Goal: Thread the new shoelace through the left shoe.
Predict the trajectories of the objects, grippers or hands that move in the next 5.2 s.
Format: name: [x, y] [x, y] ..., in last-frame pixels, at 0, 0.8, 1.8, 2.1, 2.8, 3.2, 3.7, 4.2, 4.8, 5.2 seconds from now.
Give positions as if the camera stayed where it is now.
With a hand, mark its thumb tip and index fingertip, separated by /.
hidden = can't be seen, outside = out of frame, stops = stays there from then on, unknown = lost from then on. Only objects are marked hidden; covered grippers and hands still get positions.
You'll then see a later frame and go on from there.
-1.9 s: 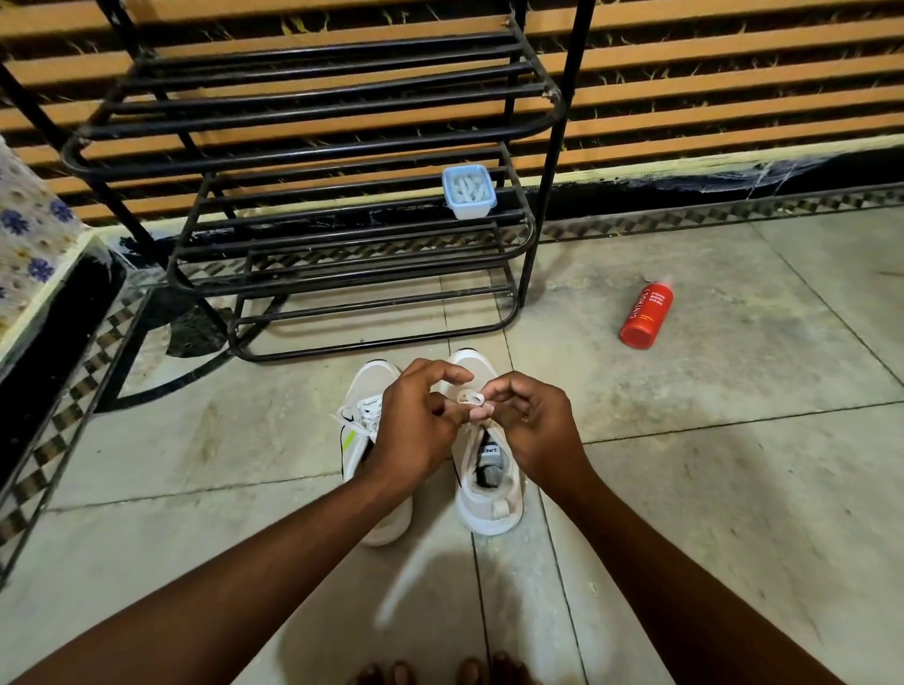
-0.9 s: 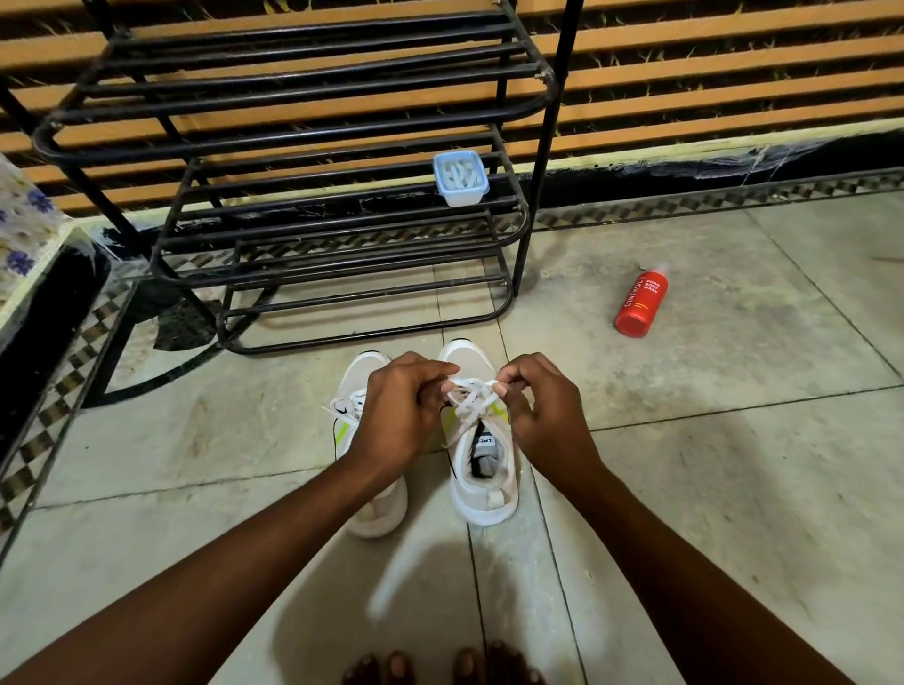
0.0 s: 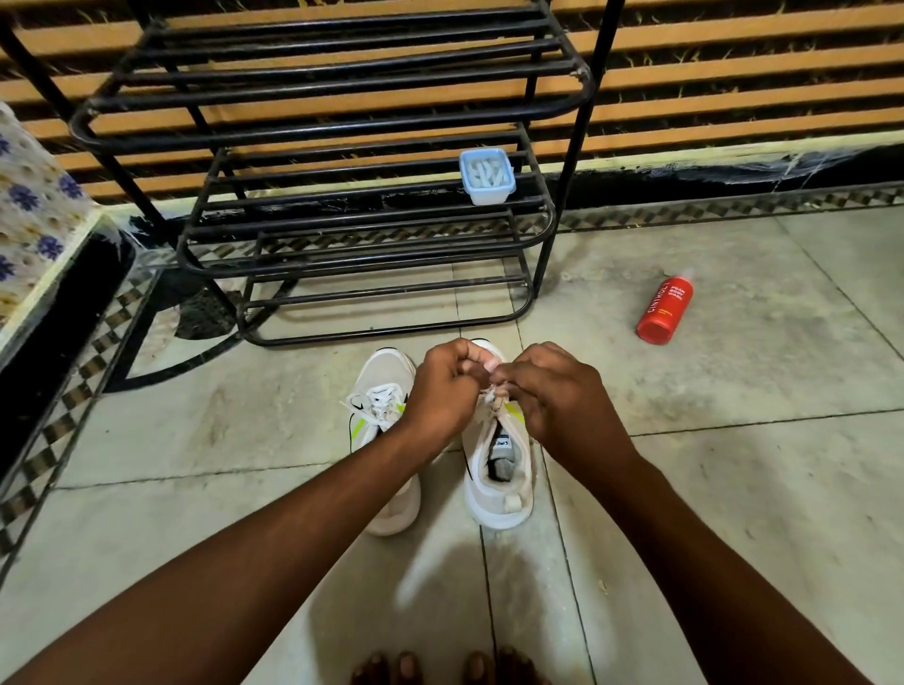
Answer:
white shoelace: [493, 391] [506, 392] [492, 387] [490, 392] [490, 413] stops
left hand: [489, 367]/[496, 369] [501, 388]/[503, 396] [463, 389]/[474, 373] [491, 407]/[487, 385] [426, 427]/[420, 420] [400, 446]/[400, 426] [391, 438]/[401, 414] [366, 454]/[388, 429] [380, 426]/[395, 409] [453, 464]/[444, 450]
right hand: [509, 384]/[495, 374] [525, 393]/[514, 373] [513, 387]/[512, 381] [509, 391]/[509, 382] [572, 412]/[565, 413] [579, 422]/[571, 420] [582, 426]/[576, 428] [584, 438]/[578, 440] [586, 445]/[579, 444] [551, 443]/[550, 435]

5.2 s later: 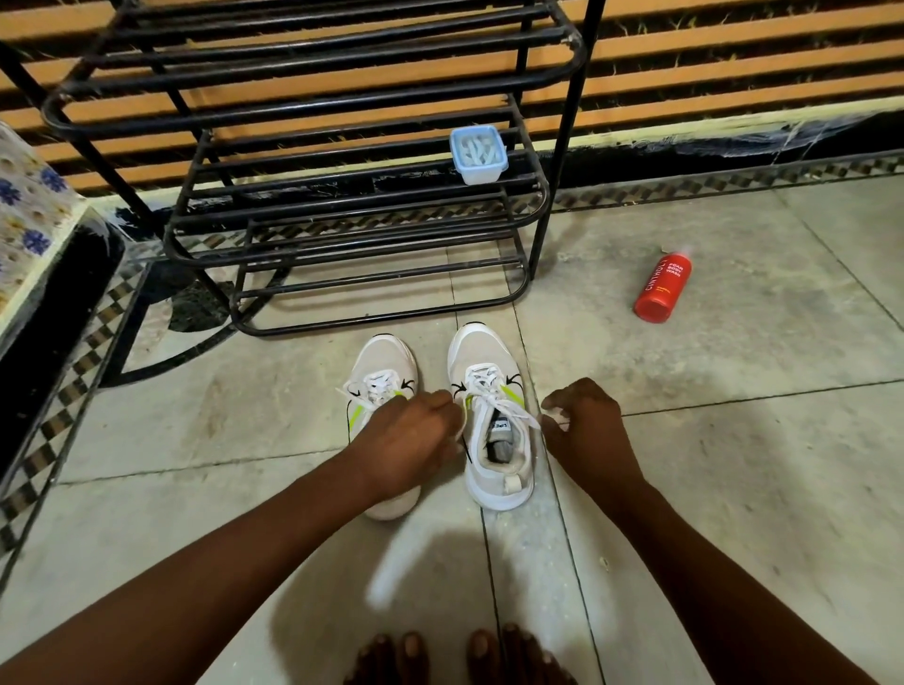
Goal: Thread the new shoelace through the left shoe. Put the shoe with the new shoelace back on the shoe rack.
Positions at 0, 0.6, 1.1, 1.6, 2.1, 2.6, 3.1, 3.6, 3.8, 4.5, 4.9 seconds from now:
white sneaker: [381, 421] [380, 424] [386, 425] [311, 323] [200, 70] [275, 40] [300, 38] [313, 23] [274, 6] stops
white sneaker: [492, 418] [489, 415] [472, 401] [459, 294] [432, 70] [421, 16] [396, 26] [399, 11] outside stops
white shoelace: [487, 397] [487, 389] [476, 341] [443, 162] outside outside outside outside outside stops
left hand: [451, 448]/[442, 434] [374, 515]/[390, 470] [393, 472]/[392, 465] [246, 377]/[217, 374] outside outside outside outside outside [696, 157]/[702, 124] [647, 276]/[656, 258]
right hand: [549, 424]/[548, 416] [497, 493]/[499, 474] [470, 461]/[478, 434] [396, 344]/[453, 281] outside outside outside outside outside [772, 134]/[775, 127] [723, 249]/[733, 246]

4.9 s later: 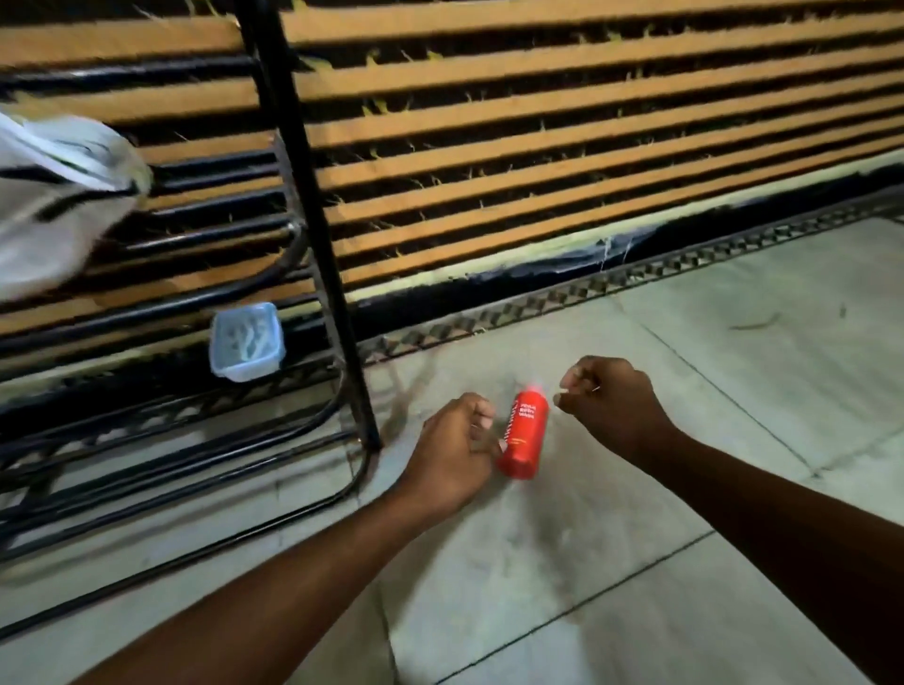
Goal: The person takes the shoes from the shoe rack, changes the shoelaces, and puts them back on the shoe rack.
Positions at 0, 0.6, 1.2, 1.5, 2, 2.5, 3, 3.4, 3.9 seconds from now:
red foam body wash bottle: [524, 432] [533, 427] [583, 39] hidden hidden hidden hidden hidden hidden
left hand: [490, 446]/[493, 423] [545, 448]/[534, 458] [616, 66]/[568, 92] unknown
right hand: [562, 400]/[570, 396] [536, 408]/[551, 417] outside unknown

